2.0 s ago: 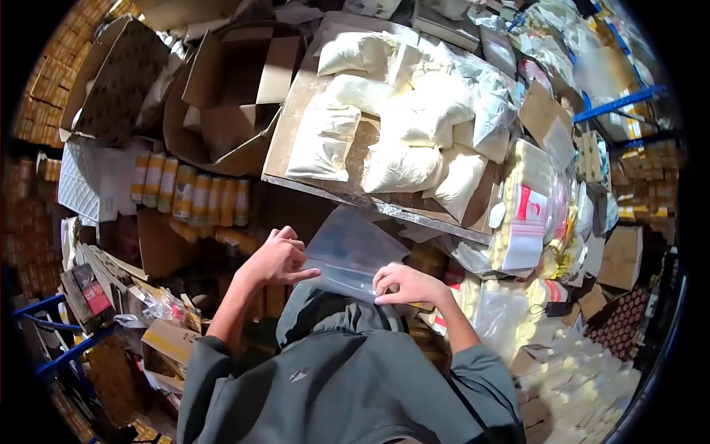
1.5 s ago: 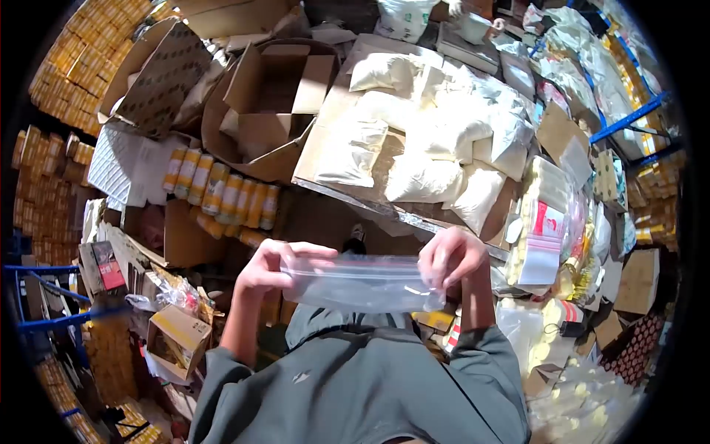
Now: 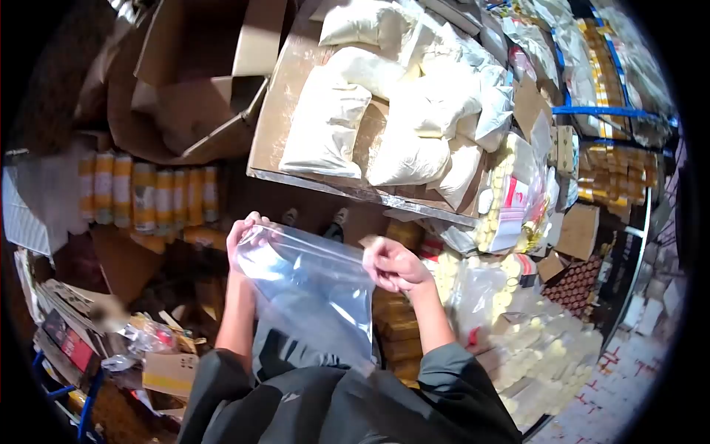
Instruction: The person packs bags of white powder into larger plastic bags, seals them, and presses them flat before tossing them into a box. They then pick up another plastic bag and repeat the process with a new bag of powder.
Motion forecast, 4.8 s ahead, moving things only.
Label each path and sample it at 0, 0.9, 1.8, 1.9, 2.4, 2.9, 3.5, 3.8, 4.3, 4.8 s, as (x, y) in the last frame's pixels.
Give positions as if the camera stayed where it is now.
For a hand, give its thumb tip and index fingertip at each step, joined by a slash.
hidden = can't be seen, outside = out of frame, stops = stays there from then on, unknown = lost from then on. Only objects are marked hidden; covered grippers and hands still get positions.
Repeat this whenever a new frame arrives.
clear plastic zip bag: (313, 291) (327, 195) (325, 191) (326, 190) (333, 193) (323, 217) (334, 222) (328, 209) (323, 199) (335, 200)
bag of white powder: (325, 124) (325, 124) (323, 142) (323, 143) (328, 146) (334, 159) (330, 166) (330, 166) (331, 166) (337, 170)
left hand: (249, 219)/(251, 233) (288, 166)/(291, 172) (291, 163)/(297, 171) (294, 161)/(299, 169) (296, 171)/(296, 173) (292, 195)/(296, 203) (306, 218)/(302, 222) (300, 210)/(298, 209) (293, 186)/(291, 186) (312, 173)/(312, 174)
right hand: (376, 261)/(374, 264) (356, 169)/(353, 174) (352, 178)/(352, 184) (353, 180)/(352, 184) (358, 187)/(361, 195) (351, 213)/(350, 218) (369, 226)/(367, 225) (364, 208)/(361, 204) (350, 204)/(351, 203) (361, 195)/(364, 195)

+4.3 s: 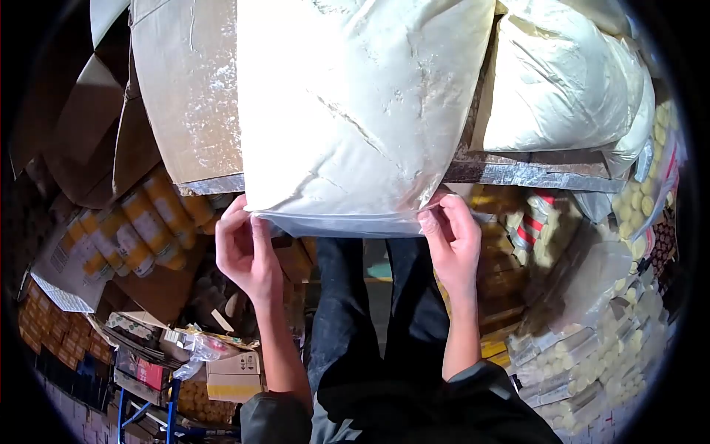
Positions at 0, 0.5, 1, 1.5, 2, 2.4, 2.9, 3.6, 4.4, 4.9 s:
clear plastic zip bag: (342, 225) (366, 254) (361, 242) (383, 243) (386, 352) (369, 383) (364, 312) hidden (389, 243) hidden
bag of white powder: (355, 109) (372, 121) (369, 109) (370, 105) (373, 157) (378, 217) (356, 140) outside (387, 181) outside
left hand: (255, 214)/(252, 212) (273, 192)/(286, 174) (273, 233)/(261, 214) (288, 158)/(284, 163) (275, 232)/(282, 208) (164, 206)/(178, 248) (186, 101)/(189, 99) outside (199, 318)/(229, 273) unknown
right hand: (421, 213)/(426, 207) (452, 200)/(459, 192) (440, 236)/(450, 203) (469, 147)/(481, 164) (448, 249)/(430, 209) (501, 226)/(488, 219) (506, 96)/(467, 83) outside (504, 161)/(468, 152) unknown

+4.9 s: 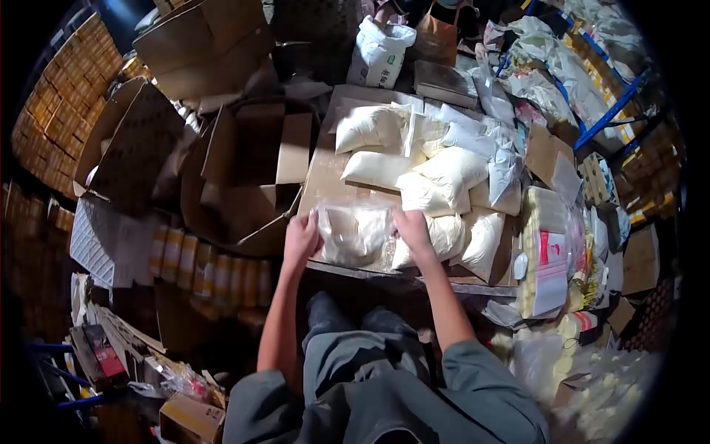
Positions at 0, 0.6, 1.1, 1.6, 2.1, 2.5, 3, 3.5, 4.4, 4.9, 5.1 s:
clear plastic zip bag: (355, 231) (349, 251) (350, 254) (347, 249) (346, 252) (344, 260) (342, 255) (341, 254) (346, 254) (343, 256) (342, 258)
bag of white powder: (355, 235) (349, 245) (350, 250) (347, 242) (346, 247) (345, 254) (342, 250) (341, 248) (346, 248) (343, 252) (342, 254)
left hand: (315, 212)/(320, 231) (323, 290)/(322, 288) (325, 285)/(325, 284) (318, 265)/(317, 268) (311, 285)/(308, 282) (315, 284)/(313, 288) (339, 280)/(338, 278) (364, 290)/(362, 291) (366, 286)/(366, 283) (375, 284)/(375, 285) (375, 285)/(374, 283)
right hand: (392, 210)/(392, 228) (377, 295)/(378, 296) (377, 286)/(377, 281) (372, 267)/(371, 265) (376, 289)/(377, 282) (370, 292)/(381, 285) (375, 292)/(377, 287) (376, 288)/(373, 286) (377, 282)/(377, 282) stops

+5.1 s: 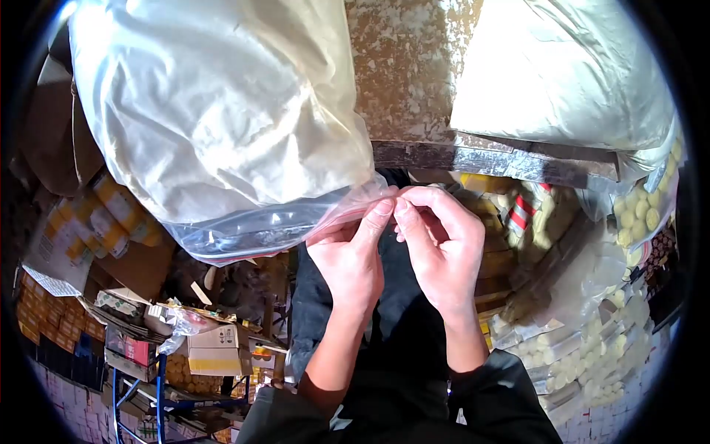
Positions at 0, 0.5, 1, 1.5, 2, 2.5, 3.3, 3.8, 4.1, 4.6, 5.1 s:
clear plastic zip bag: (227, 128) (228, 133) (234, 135) (233, 138) (235, 141) (235, 134) (238, 133) (240, 130) (245, 136) (270, 142) (295, 140)
bag of white powder: (220, 111) (220, 111) (228, 116) (228, 120) (231, 121) (231, 120) (237, 122) (238, 121) (242, 124) (268, 129) (291, 127)
left hand: (382, 205)/(377, 191) (374, 212)/(363, 196) (378, 223)/(362, 194) (371, 231)/(352, 202) (376, 221)/(363, 200) (354, 212)/(349, 201) (355, 228)/(346, 207) (363, 226)/(347, 206) (357, 228)/(346, 211) (335, 228)/(326, 215) (286, 223)/(286, 217)
right hand: (400, 208)/(399, 199) (393, 205)/(393, 197) (386, 211)/(382, 202) (376, 210)/(377, 210) (383, 206)/(386, 204) (386, 201)/(389, 200) (363, 221)/(369, 207) (370, 206)/(374, 197) (358, 215)/(354, 197) (366, 208)/(362, 214) (382, 205)/(375, 219)

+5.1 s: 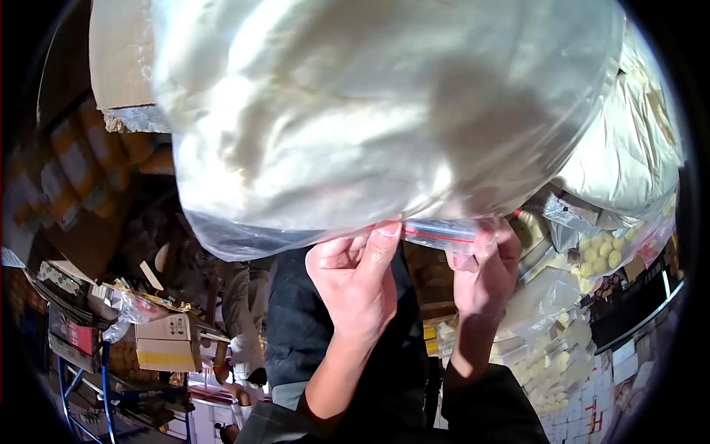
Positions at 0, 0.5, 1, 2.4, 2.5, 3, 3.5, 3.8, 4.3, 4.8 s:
clear plastic zip bag: (377, 128) (425, 108) (461, 66) hidden hidden hidden hidden hidden hidden hidden
bag of white powder: (377, 111) (429, 91) (462, 45) hidden hidden hidden hidden hidden hidden hidden
left hand: (385, 232)/(381, 224) (342, 230)/(332, 205) (267, 219)/(261, 196) (68, 194)/(75, 198) (54, 170)/(60, 176) unknown
right hand: (488, 229)/(468, 239) (488, 219)/(475, 227) (475, 224)/(464, 208) (656, 336)/(665, 292) unknown

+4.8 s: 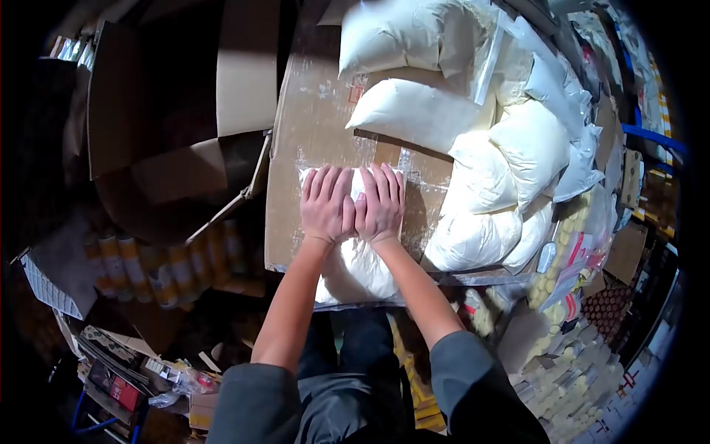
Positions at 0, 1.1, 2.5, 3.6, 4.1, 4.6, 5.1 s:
clear plastic zip bag: (354, 236) (354, 236) (355, 232) (353, 240) (355, 239) (357, 231) (471, 205)
bag of white powder: (354, 234) (354, 234) (355, 230) (353, 240) (355, 236) (355, 228) (479, 186)
left hand: (349, 201)/(345, 171) (344, 197)/(340, 169) (347, 196)/(338, 168) (344, 285)/(316, 275) (338, 269)/(311, 245) (351, 282)/(352, 245) outside
right hand: (361, 198)/(366, 170) (356, 199)/(365, 171) (358, 198)/(361, 169) (383, 294)/(404, 272) (375, 254)/(378, 239) (377, 253)/(368, 247) (485, 261)/(447, 219)

